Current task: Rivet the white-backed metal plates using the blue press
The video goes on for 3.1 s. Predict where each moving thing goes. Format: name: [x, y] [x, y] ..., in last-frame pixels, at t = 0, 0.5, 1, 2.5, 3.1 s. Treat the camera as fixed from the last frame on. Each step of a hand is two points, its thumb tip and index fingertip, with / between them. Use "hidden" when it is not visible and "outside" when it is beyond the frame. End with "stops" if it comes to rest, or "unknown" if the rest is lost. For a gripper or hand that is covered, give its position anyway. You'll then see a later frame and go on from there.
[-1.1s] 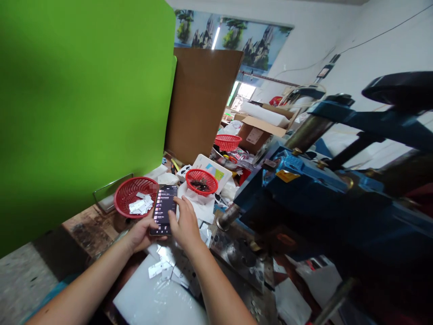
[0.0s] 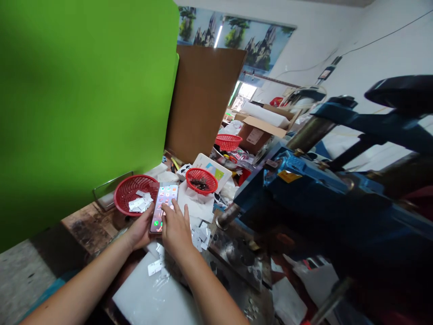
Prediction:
right hand: [165, 217]/[160, 204] [171, 217]/[165, 212] [171, 220]/[165, 210] [180, 213]/[174, 207] [178, 218]/[170, 216]

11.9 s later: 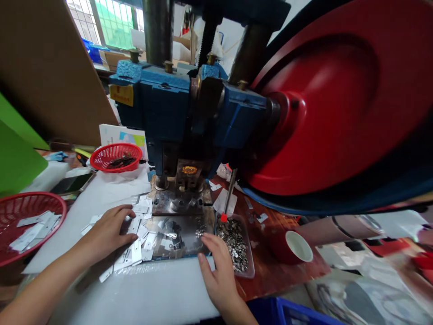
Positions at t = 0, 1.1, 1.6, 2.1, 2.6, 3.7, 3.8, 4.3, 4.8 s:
white-backed metal plate: hidden [176, 199] [179, 194] [179, 192] [148, 205] hidden hidden hidden hidden
white-backed metal plate: hidden hidden hidden hidden hidden [159, 233] [160, 225] [168, 206] [176, 198]
left hand: [135, 230]/[134, 217] [175, 197]/[176, 197] [178, 192]/[181, 188] [176, 192]/[180, 186] [159, 203]/[161, 200] [165, 224]/[164, 224] [165, 218]/[165, 218] [168, 201]/[168, 200] [175, 191]/[176, 191]
right hand: [203, 255]/[200, 241] [186, 200]/[184, 199] [186, 195]/[184, 190] [187, 193]/[186, 186] [204, 203]/[201, 202] [200, 213]/[196, 213] [199, 209]/[195, 211] [182, 197]/[179, 196] [189, 197]/[184, 192]

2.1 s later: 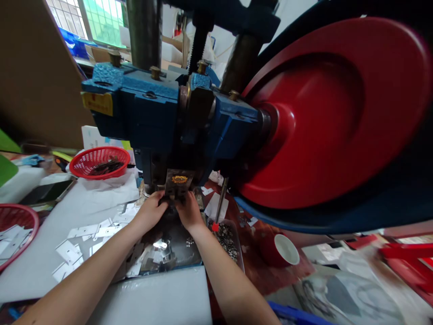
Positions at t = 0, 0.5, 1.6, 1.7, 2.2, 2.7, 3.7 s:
white-backed metal plate: [169, 200] [135, 217] hidden hidden hidden hidden hidden
white-backed metal plate: hidden hidden [147, 247] [148, 238] [156, 217] [166, 207] [132, 210]
left hand: [166, 200]/[170, 194] [147, 213]/[149, 210] [153, 237]/[152, 236] [153, 230]/[153, 230] [157, 211]/[157, 210] [164, 200]/[166, 199] [141, 205]/[142, 201]
right hand: [177, 201]/[176, 194] [195, 212]/[192, 210] [191, 221]/[187, 222] [190, 218]/[186, 219] [172, 206]/[169, 205] [179, 206]/[174, 201] [220, 218]/[209, 211]

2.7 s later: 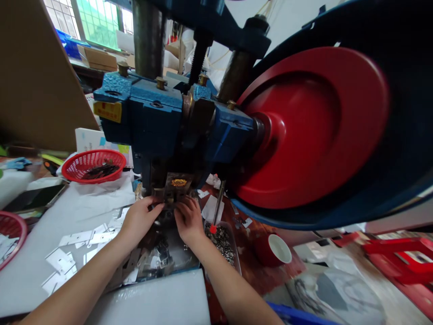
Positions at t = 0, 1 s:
white-backed metal plate: [163, 209] [129, 213]
left hand: [162, 203]/[163, 202] [139, 209]/[139, 205]
right hand: [177, 209]/[171, 203] [217, 219]/[206, 212]

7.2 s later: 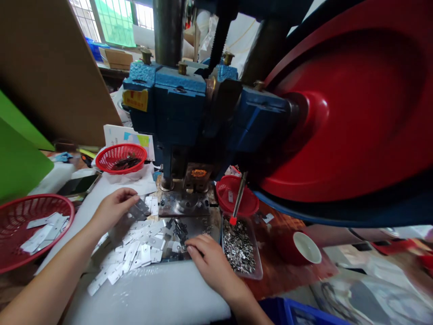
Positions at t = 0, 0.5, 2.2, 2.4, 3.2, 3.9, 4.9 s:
bunch of riveted metal plates: [139, 208] [54, 218] hidden hidden hidden hidden hidden
white-backed metal plate: hidden hidden [164, 226] [167, 230] [169, 224] [170, 222] [185, 194]
left hand: [141, 196]/[138, 195] [71, 210]/[74, 201] [156, 225]/[157, 218] [159, 229]/[160, 222] [165, 229]/[163, 217] [169, 226]/[168, 213] [184, 194]/[188, 189]
right hand: [190, 247]/[183, 246] [183, 249]/[177, 251] [213, 218]/[209, 217] [209, 219]/[207, 220] [197, 205]/[195, 205] [182, 222]/[177, 218] [192, 195]/[191, 189]

